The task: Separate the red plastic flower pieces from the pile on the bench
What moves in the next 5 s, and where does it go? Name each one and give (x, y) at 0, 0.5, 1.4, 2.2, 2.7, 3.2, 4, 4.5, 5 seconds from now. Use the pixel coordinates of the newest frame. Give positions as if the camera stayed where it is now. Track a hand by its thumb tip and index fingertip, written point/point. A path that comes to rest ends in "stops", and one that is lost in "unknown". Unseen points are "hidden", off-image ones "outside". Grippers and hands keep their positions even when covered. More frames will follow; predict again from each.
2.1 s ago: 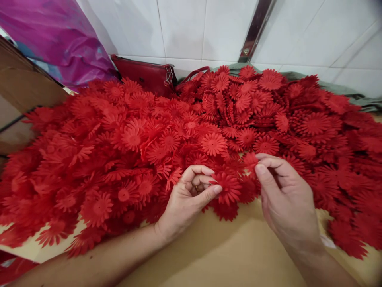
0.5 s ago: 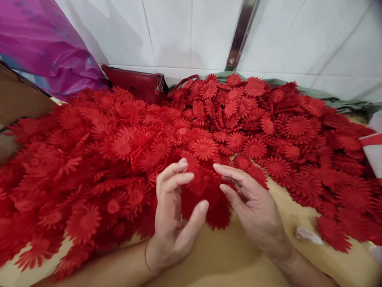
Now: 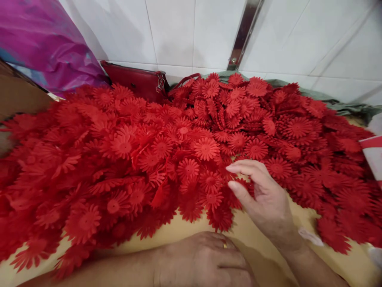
crumpled white tissue: (310, 237) (310, 237) (310, 237) (310, 237) (310, 237) (310, 237) (310, 237) (304, 206) (278, 173)
stack of red plastic flowers: hidden hidden hidden hidden hidden hidden (284, 244) (232, 159) (230, 161)
red plastic flower piece: (211, 182) (219, 181) (200, 186) hidden hidden hidden hidden hidden hidden
left hand: outside (212, 207)/(200, 175) (204, 186)/(200, 186) (226, 217)/(220, 186) (218, 219)/(220, 189) (208, 184)/(206, 169) (283, 229)/(282, 240) (227, 156)/(232, 148) (234, 165)/(239, 156)
right hand: (229, 180)/(228, 170) (227, 183)/(230, 182) (232, 181)/(231, 171) (244, 170)/(248, 161) (262, 196)/(262, 185) (290, 175)/(285, 171) (340, 196)/(327, 189) (294, 205)/(292, 200) (232, 160)/(227, 168)

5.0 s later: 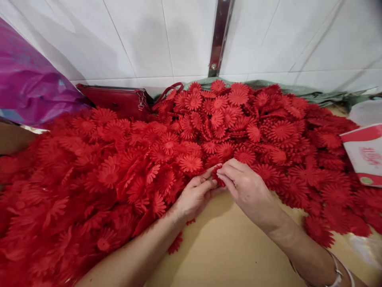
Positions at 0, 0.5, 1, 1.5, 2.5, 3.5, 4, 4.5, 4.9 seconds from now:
crumpled white tissue: (262, 189) (236, 162) (238, 161) (231, 165) (226, 168) (229, 164) (230, 162) (217, 179) (233, 163)
stack of red plastic flowers: (218, 176) (222, 174) (221, 173) (221, 173) (218, 172) (215, 171) (220, 172) (213, 170) (220, 172)
left hand: (222, 182)/(226, 171) (221, 181)/(224, 180) (222, 180)/(224, 172) (218, 174)/(218, 165) (222, 177)/(215, 164) (218, 174)/(218, 168) (220, 176)/(222, 168) (215, 173)/(213, 170) (218, 175)/(219, 168)
right hand: (220, 174)/(218, 182) (235, 162)/(232, 159) (234, 162)/(232, 160) (224, 172)/(226, 164) (226, 172)/(222, 170) (219, 178)/(214, 178) (231, 166)/(225, 161) (217, 180)/(214, 180) (234, 165)/(232, 164)

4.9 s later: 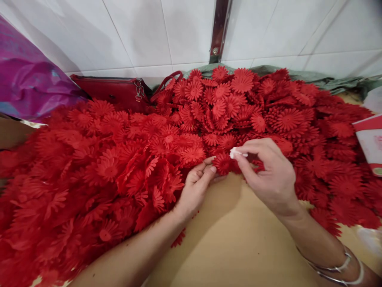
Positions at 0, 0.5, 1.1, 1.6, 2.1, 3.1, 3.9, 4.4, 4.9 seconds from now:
crumpled white tissue: (236, 153) (235, 189) stops
left hand: (220, 166)/(221, 160) (221, 167)/(217, 157) (227, 170)/(223, 159) (226, 169)/(220, 168) (225, 170)/(221, 155) (218, 162)/(223, 174) (229, 171)/(223, 164) (227, 168)/(221, 169) (228, 168)/(222, 172)
right hand: (238, 156)/(235, 154) (231, 177)/(230, 154) (228, 168)/(224, 168) (229, 176)/(217, 165) (227, 167)/(226, 172) (224, 174)/(217, 159) (227, 164)/(230, 174) (224, 172)/(226, 168) (223, 176)/(219, 161)

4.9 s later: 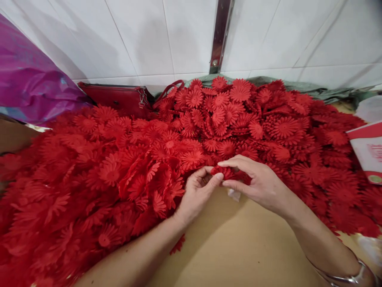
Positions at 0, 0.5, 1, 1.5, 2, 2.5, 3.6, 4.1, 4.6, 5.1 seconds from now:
crumpled white tissue: (234, 195) (234, 195) (241, 172) (235, 171) (234, 178) (235, 180) (243, 199) stops
stack of red plastic flowers: (223, 173) (226, 174) (222, 171) (225, 176) (223, 174) (226, 177) (231, 174) (232, 178) (223, 172) (224, 170)
red plastic flower piece: hidden hidden hidden hidden hidden hidden hidden hidden (245, 171) (214, 215)
left hand: (227, 174)/(222, 177) (225, 174)/(217, 169) (222, 171)/(216, 166) (228, 175)/(220, 177) (226, 175)/(224, 177) (237, 187)/(231, 185) (236, 186)/(232, 181) (237, 186)/(232, 185) (222, 174)/(221, 174) (225, 174)/(222, 172)
right hand: (223, 182)/(218, 167) (237, 182)/(236, 173) (244, 176)/(241, 168) (242, 176)/(235, 170) (237, 182)/(234, 178) (240, 186)/(234, 185) (236, 183)/(236, 176) (241, 179)/(238, 181) (254, 170)/(249, 169) (241, 188)/(232, 180)

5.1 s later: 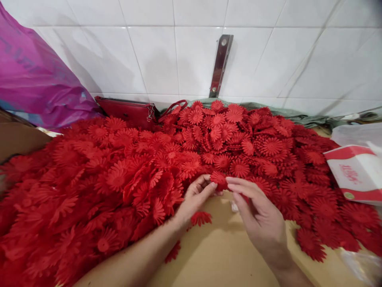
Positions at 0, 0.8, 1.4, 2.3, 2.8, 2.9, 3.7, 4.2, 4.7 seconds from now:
stack of red plastic flowers: (219, 180) (216, 179) (221, 181) (228, 187) (215, 177) (213, 174) (226, 187) (213, 174) (223, 187)
red plastic flower piece: hidden (237, 183) (236, 186) (235, 184) (235, 183) (227, 198) (212, 222) (212, 222) hidden
left hand: (220, 184)/(218, 182) (214, 179)/(211, 179) (221, 185)/(219, 185) (230, 196)/(224, 191) (215, 181)/(211, 180) (213, 178)/(208, 176) (230, 194)/(224, 192) (213, 178)/(209, 176) (230, 195)/(223, 191)
right hand: (234, 197)/(226, 189) (247, 184)/(244, 184) (241, 190)/(239, 182) (233, 190)/(231, 190) (246, 185)/(244, 185) (232, 193)/(231, 192) (235, 190)/(231, 191) (224, 203)/(221, 203) (231, 191)/(228, 191)

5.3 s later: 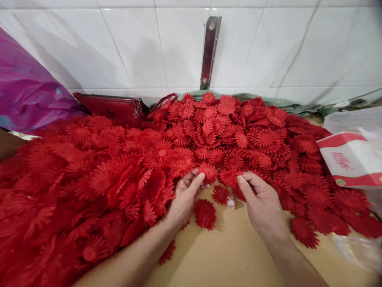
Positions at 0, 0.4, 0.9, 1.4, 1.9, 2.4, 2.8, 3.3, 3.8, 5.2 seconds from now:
crumpled white tissue: (231, 203) (231, 203) (231, 203) (231, 203) (231, 203) (231, 203) (231, 203) (231, 203) (230, 203) outside
stack of red plastic flowers: (207, 173) (219, 182) (209, 176) (217, 182) (218, 178) (221, 181) (214, 179) (209, 171) (214, 176) (216, 176)
red plastic flower piece: (229, 178) (227, 185) (223, 195) (204, 219) stops
red plastic flower piece: hidden hidden hidden hidden hidden hidden (232, 179) (191, 277) stops
left hand: (206, 174)/(201, 172) (218, 186)/(220, 182) (206, 176)/(204, 177) (218, 186)/(220, 185) (215, 183)/(209, 168) (222, 191)/(213, 183) (209, 179)/(204, 178) (201, 173)/(197, 169) (207, 177)/(202, 172) (209, 176)/(207, 171)
right hand: (237, 179)/(233, 183) (229, 185)/(224, 183) (232, 191)/(228, 193) (224, 187)/(223, 185) (223, 190)/(223, 184) (225, 186)/(223, 189) (237, 179)/(235, 181) (217, 213)/(216, 204) (230, 202)/(232, 207) outside

